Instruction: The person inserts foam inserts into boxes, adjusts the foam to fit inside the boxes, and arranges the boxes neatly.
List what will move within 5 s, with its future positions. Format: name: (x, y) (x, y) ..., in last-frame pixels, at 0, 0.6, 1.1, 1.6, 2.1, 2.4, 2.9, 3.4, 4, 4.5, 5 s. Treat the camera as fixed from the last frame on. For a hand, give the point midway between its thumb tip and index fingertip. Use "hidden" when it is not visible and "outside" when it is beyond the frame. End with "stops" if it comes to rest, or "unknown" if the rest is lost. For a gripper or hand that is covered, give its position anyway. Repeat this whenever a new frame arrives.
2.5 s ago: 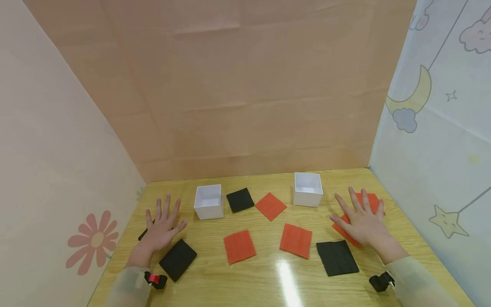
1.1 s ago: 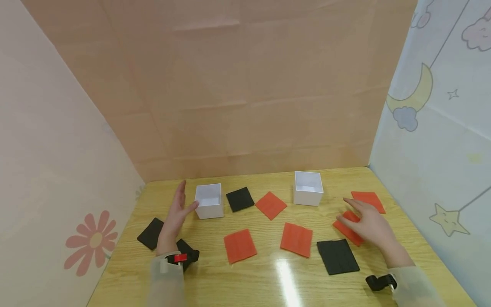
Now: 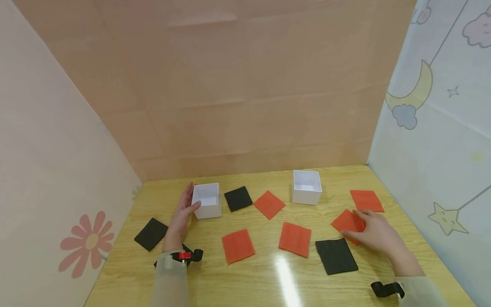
red foam square: (348, 225) (347, 224) (347, 223) (346, 221) (348, 219) (348, 217) (342, 209) (323, 198) (282, 199) (240, 199) (214, 190)
right hand: (355, 224) (355, 224) (355, 224) (355, 224) (356, 223) (355, 220) (348, 212) (330, 202) (289, 203) (246, 202) (217, 192)

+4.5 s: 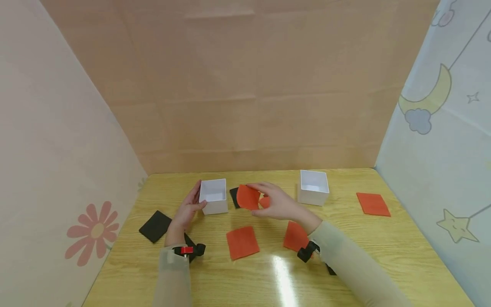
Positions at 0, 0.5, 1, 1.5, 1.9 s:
red foam square: (248, 197) (221, 187) (213, 186) (210, 188) (209, 189)
right hand: (253, 200) (223, 189) (214, 186) (210, 189) (210, 191)

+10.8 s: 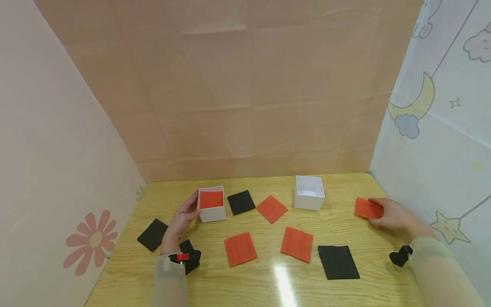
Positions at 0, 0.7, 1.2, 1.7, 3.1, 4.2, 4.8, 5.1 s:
red foam square: (368, 209) (369, 205) (357, 197) (335, 191) (238, 197) (210, 194) stops
right hand: (376, 213) (376, 209) (364, 201) (342, 195) (241, 200) (212, 196) stops

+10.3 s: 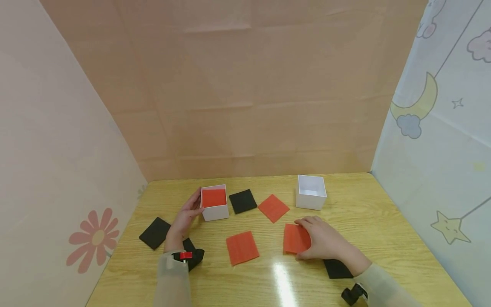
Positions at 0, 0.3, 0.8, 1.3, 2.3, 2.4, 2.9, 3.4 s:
red foam square: (296, 239) (297, 237) (296, 232) (293, 227) (277, 220) (275, 219) (249, 206) (227, 196)
right hand: (300, 241) (300, 241) (300, 235) (296, 229) (281, 221) (279, 220) (251, 208) (228, 198)

